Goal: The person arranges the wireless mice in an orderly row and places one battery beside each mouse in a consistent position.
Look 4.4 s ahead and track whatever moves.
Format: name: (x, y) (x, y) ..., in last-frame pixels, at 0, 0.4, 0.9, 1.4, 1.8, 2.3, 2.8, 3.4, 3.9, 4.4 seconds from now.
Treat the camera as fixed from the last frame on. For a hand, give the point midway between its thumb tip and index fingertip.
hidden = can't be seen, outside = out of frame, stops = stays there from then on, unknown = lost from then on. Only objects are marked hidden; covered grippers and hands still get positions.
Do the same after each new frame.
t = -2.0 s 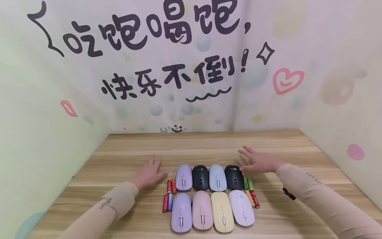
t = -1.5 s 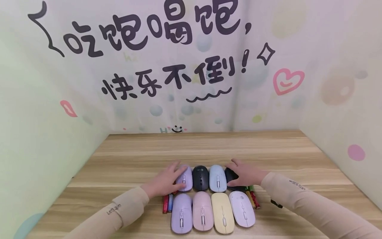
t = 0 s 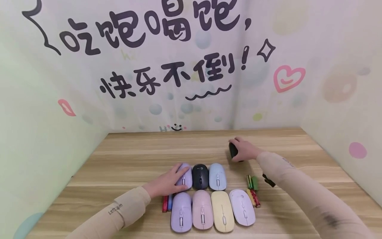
light blue wireless mouse: (217, 177) (217, 177) (217, 177) (217, 177) (217, 177) (215, 176) (214, 176) (216, 169) (212, 152) (212, 148)
right hand: (231, 150) (233, 144) (233, 144) (224, 140) (214, 166) (210, 177) (208, 177) (210, 169) (207, 152) (207, 148)

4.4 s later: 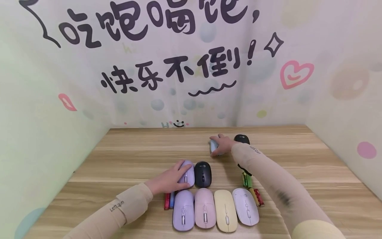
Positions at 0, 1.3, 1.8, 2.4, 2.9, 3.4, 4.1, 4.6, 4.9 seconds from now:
purple wireless mouse: (187, 173) (187, 177) (187, 175) (184, 166) (156, 144) stops
left hand: (191, 174) (194, 167) (195, 171) (191, 159) (163, 140) (161, 140) (206, 164) (210, 169) (210, 170)
right hand: (210, 146) (236, 205) (240, 192) stops

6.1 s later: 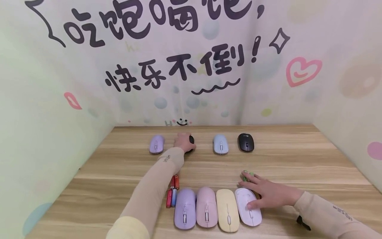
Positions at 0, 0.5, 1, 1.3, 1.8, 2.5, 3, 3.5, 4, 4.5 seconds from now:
purple wireless mouse: (185, 208) (185, 208) (185, 208) (186, 212) (184, 212) (161, 175) (150, 177) stops
left hand: (192, 140) (194, 139) (191, 189) (194, 196) (195, 204) (171, 170) (158, 170) (168, 158) (216, 195) (216, 200)

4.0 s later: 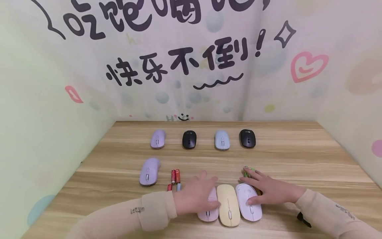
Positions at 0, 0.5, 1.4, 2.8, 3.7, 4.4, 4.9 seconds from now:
pink wireless mouse: (208, 204) (207, 203) (193, 171) (190, 170) stops
pale yellow wireless mouse: (229, 205) (229, 205) (229, 205) (232, 205) (226, 172) stops
left hand: (217, 191) (217, 196) (200, 162) (237, 202) (233, 162) (226, 156) (196, 167)

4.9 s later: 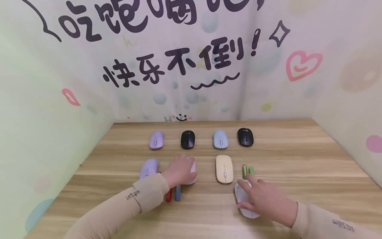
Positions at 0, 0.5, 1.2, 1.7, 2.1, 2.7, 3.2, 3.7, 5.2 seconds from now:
white wireless mouse: (245, 199) (243, 196) (264, 160) (255, 165) stops
red battery with white dots: hidden (262, 189) (262, 189) (262, 189) (262, 189) (262, 189) (261, 187) hidden (247, 149)
right hand: (238, 193) (233, 194) (256, 155) (248, 160) (245, 159) (251, 156) (263, 190) unknown

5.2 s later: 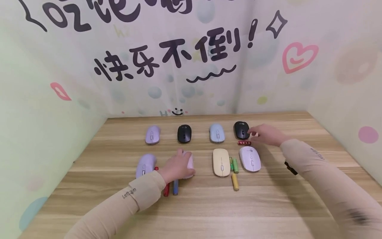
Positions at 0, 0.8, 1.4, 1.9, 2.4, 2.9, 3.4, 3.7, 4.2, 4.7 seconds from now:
yellow battery: (235, 181) (234, 182) (235, 182) (253, 182) (253, 178) (253, 178) (253, 175) stops
green battery: (235, 165) (235, 165) (235, 165) (235, 165) (235, 165) (235, 165) (235, 165) (241, 168) (236, 164) (234, 147)
right hand: (248, 138) (228, 187) (235, 183) (252, 183) (254, 180) (255, 175) (242, 155) (234, 162) (234, 163) (231, 151)

